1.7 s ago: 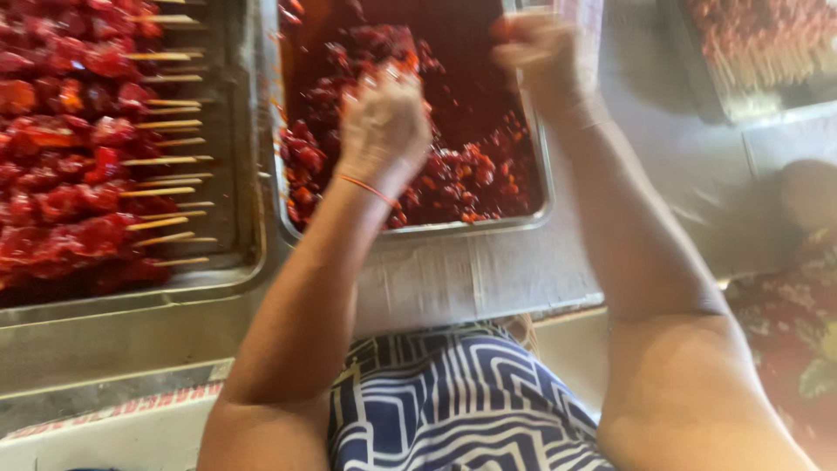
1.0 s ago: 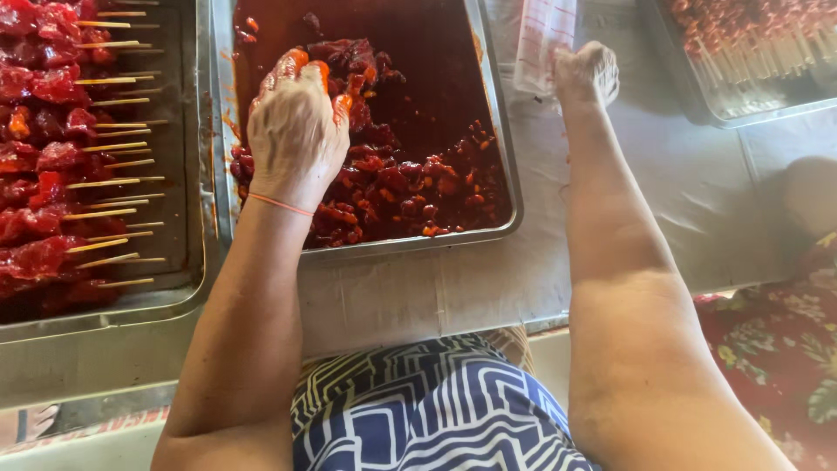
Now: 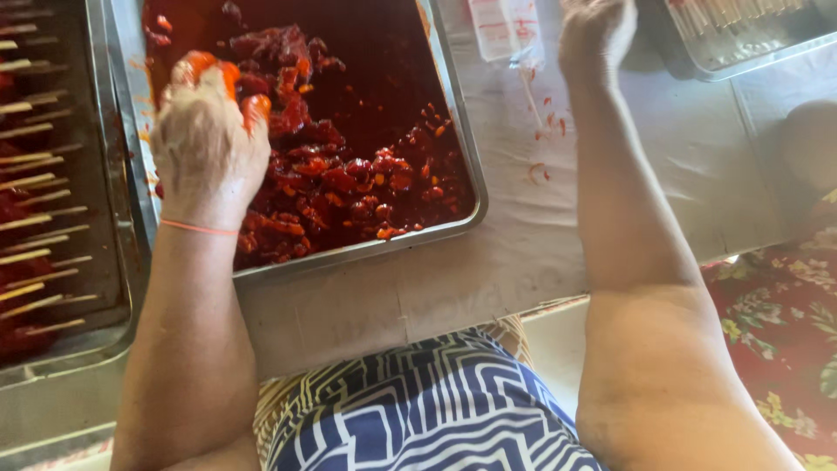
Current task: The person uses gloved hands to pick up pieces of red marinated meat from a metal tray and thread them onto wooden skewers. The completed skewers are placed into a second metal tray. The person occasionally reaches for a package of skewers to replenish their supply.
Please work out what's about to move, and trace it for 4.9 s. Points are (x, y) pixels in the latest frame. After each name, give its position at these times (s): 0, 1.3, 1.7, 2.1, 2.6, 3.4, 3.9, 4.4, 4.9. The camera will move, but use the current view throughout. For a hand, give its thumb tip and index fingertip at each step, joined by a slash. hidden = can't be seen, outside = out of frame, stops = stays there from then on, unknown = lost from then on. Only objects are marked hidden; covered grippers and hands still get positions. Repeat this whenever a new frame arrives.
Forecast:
wooden skewer: hidden (634, 56) (440, 8) (365, 29) (314, 102) (359, 56) (329, 57) (302, 119) (307, 111)
red marinated meat piece: hidden hidden hidden (222, 78) (209, 61) hidden hidden hidden hidden
red marinated meat piece: hidden hidden hidden hidden hidden hidden (220, 89) (163, 54) (175, 54)
left hand: (256, 99)/(216, 70) (222, 97)/(230, 90) (245, 129)/(247, 125) (214, 66)/(229, 63) (170, 35)/(186, 35) (268, 115)/(261, 122) (176, 43)/(183, 52) (161, 45)/(126, 22) (194, 56)/(141, 27)
right hand: outside/(566, 2) (664, 146)/(658, 131) (454, 63)/(450, 47) (435, 108)/(424, 103) (407, 141)/(396, 136) (437, 108)/(424, 104) (422, 116)/(412, 112) (395, 155)/(385, 152) (396, 150)/(388, 145)

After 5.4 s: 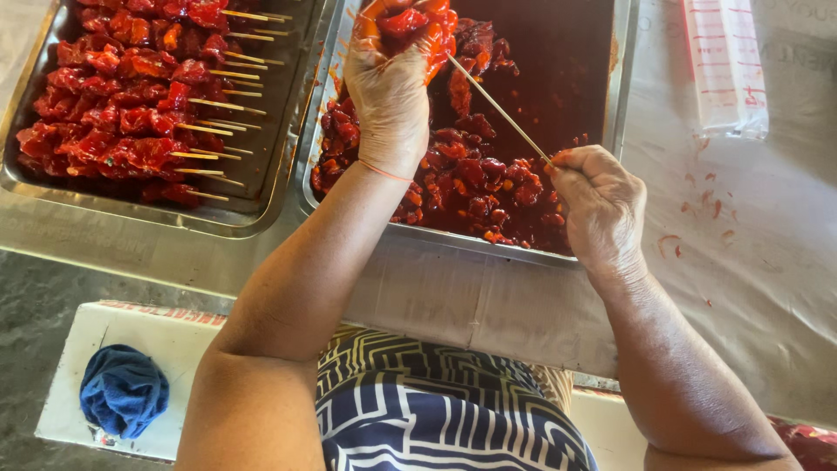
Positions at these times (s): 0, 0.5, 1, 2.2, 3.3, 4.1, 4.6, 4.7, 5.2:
wooden skewer: (497, 107) (497, 104) (507, 101) (499, 102) (531, 89) (510, 119) (524, 97) (532, 97) (565, 83)
red marinated meat piece: (418, 26) (433, 33) (457, 46) (484, 79) (558, 129) (551, 145) (563, 138) (566, 137) (592, 122)
left hand: (434, 31)/(413, 2) (436, 31)/(428, 5) (423, 14)/(449, 2) (468, 48)/(491, 52) (435, 110)/(433, 85) (561, 69)/(550, 68) (497, 159)/(492, 136) (494, 163)/(498, 136) (369, 110)/(368, 106)
right hand: (561, 170)/(553, 162) (557, 172)/(551, 164) (566, 171)/(559, 164) (556, 169)/(546, 164) (582, 151)/(583, 151) (584, 163)/(576, 157) (594, 158)/(587, 155) (598, 158)/(591, 154) (619, 147)/(615, 145)

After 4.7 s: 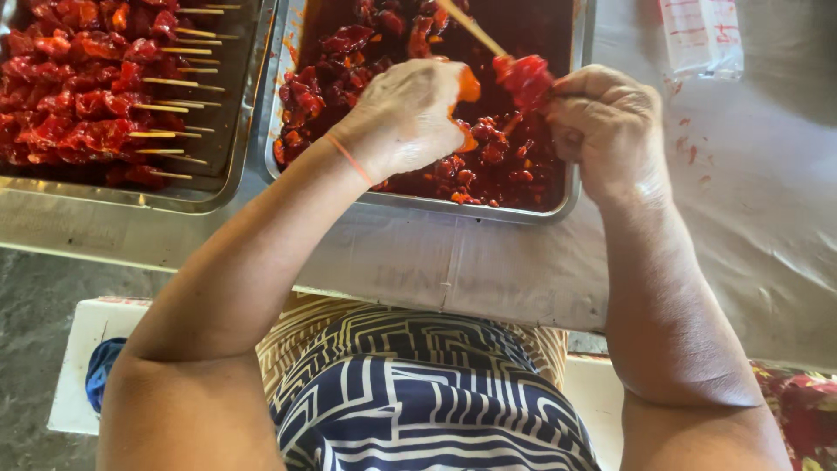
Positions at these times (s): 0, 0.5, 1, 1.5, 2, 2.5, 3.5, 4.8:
wooden skewer: (484, 38) (517, 18) (530, 17) (539, 23) (543, 19) (464, 14) (423, 48) (488, 16)
red marinated meat piece: (524, 80) (550, 59) (557, 55) (562, 57) (564, 53) (521, 76) (486, 110) (524, 76)
red marinated meat piece: hidden hidden hidden hidden (391, 21) outside outside (501, 34)
left hand: (452, 116)/(454, 86) (321, 71)/(321, 68) (383, 90)/(389, 79) (414, 104)/(432, 101) (385, 37)/(383, 28) outside outside outside
right hand: (560, 100)/(552, 96) (581, 85)/(576, 83) (588, 86)/(581, 82) (594, 84)/(588, 85) (594, 82)/(589, 82) (554, 97)/(548, 96) (514, 125)/(508, 122) (548, 101)/(542, 96)

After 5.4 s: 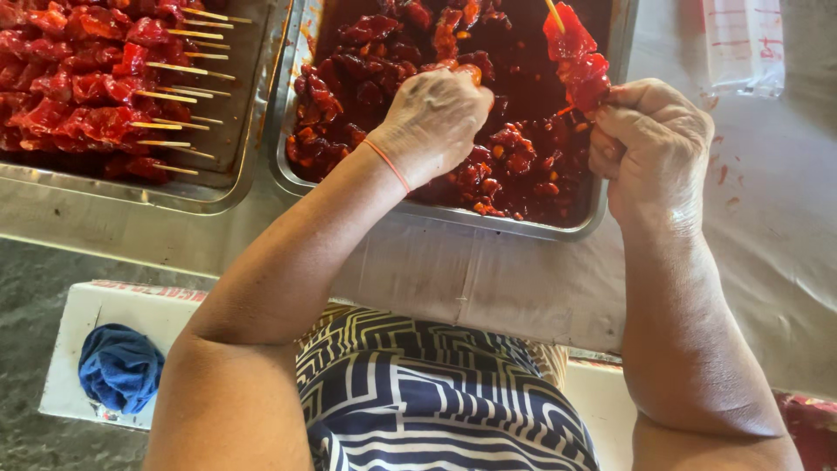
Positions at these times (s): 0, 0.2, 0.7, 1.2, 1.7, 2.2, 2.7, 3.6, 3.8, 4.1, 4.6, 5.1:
wooden skewer: (558, 22) (559, 17) (472, 52) (455, 63) (459, 64) (460, 60) (478, 58) (576, 29) (595, 34) (605, 38) (579, 37) (536, 23)
red marinated meat piece: (587, 81) (589, 81) (533, 118) (521, 128) (521, 127) (517, 124) (519, 115) (595, 75) (612, 75) (620, 75) (600, 82) (579, 92)
red marinated meat piece: (569, 35) (570, 34) (506, 84) (494, 95) (494, 94) (493, 89) (499, 84) (582, 43) (601, 47) (610, 49) (586, 51) (559, 60)
red marinated meat piece: hidden (460, 57) outside outside outside outside (467, 33) (569, 16) (592, 25) (601, 31) (570, 22) (536, 25)
left hand: (462, 109)/(469, 114) (458, 69)/(465, 69) outside outside outside outside (447, 7)/outside (426, 26)/(426, 22) (420, 79)/(414, 73) (410, 69)/(413, 76) (474, 72)/(476, 65) outside
right hand: (609, 111)/(607, 106) (613, 114)/(608, 106) (560, 138)/(556, 135) (551, 146)/(544, 144) (549, 145)/(543, 138) (543, 144)/(535, 139) (540, 142)/(533, 136) (618, 104)/(615, 100) (632, 101)/(628, 100) (638, 101)/(634, 99) (623, 105)/(620, 105) (605, 115)/(599, 116)

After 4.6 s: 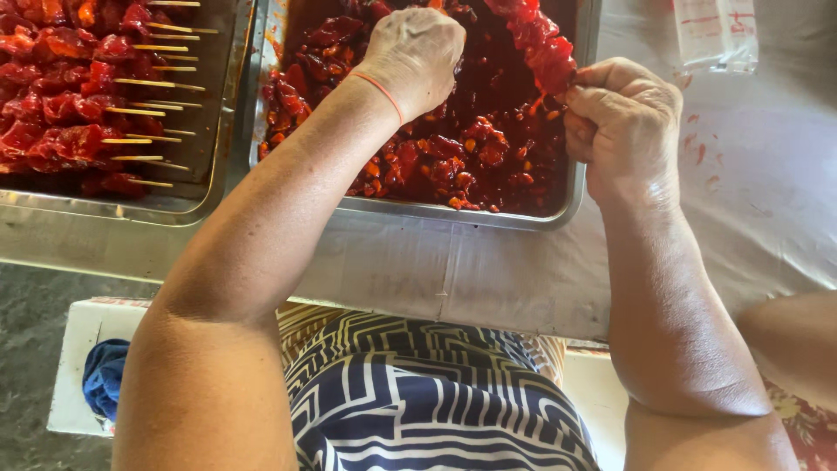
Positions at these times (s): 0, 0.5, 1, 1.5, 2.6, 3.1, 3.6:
wooden skewer: (527, 22) (482, 11) (422, 49) (426, 48) (434, 48) (444, 44) (514, 6)
red marinated meat piece: (553, 67) (532, 77) (491, 110) (492, 106) (491, 107) (491, 101) (548, 65)
red marinated meat piece: (536, 35) (509, 47) (467, 85) (469, 82) (467, 81) (470, 78) (530, 34)
red marinated meat piece: (517, 8) (482, 13) (436, 62) (440, 59) (437, 53) (449, 53) (514, 5)
red marinated meat piece: hidden outside outside outside outside (427, 27) outside
left hand: (438, 66)/(440, 58) outside outside outside outside outside outside
right hand: (578, 88)/(575, 88) (560, 99)/(554, 100) (522, 129)/(516, 130) (521, 128)/(513, 125) (511, 127)/(506, 123) (511, 125)/(508, 124) (571, 88)/(572, 87)

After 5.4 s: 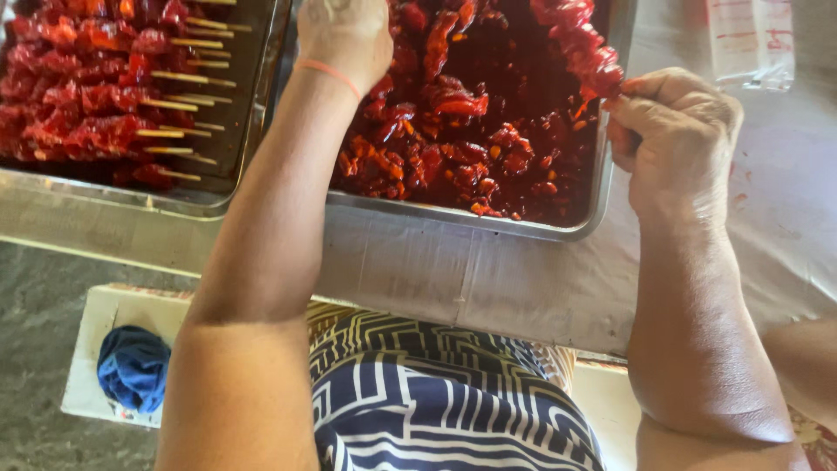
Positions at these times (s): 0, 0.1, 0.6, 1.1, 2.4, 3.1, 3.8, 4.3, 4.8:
wooden skewer: (566, 24) (564, 22) (478, 48) (465, 57) (462, 63) (456, 63) (449, 70) (453, 55) (465, 47)
red marinated meat piece: (599, 75) (595, 72) (538, 110) (529, 120) (522, 124) (518, 124) (502, 128) (505, 121) (509, 115)
red marinated meat piece: (582, 47) (577, 43) (514, 84) (505, 95) (499, 100) (493, 99) (481, 104) (483, 93) (488, 80)
red marinated meat piece: (565, 18) (558, 14) (486, 57) (477, 69) (473, 75) (468, 74) (459, 77) (462, 67) (469, 50)
red marinated meat piece: (549, 3) (541, 0) (456, 21) (442, 42) (441, 47) (437, 43) (431, 44) (434, 31) (434, 4)
red marinated meat piece: hidden hidden outside outside outside (387, 3) (400, 6) outside outside
left hand: (373, 22)/(369, 13) (376, 27)/(370, 12) outside outside outside outside outside outside (459, 36)/(458, 16)
right hand: (618, 96)/(619, 99) (618, 95)/(617, 99) (567, 128)/(564, 129) (559, 143)/(555, 140) (549, 147)/(545, 143) (544, 149)/(540, 142) (528, 152)/(523, 146) (531, 150)/(527, 141) (546, 142)/(542, 137)

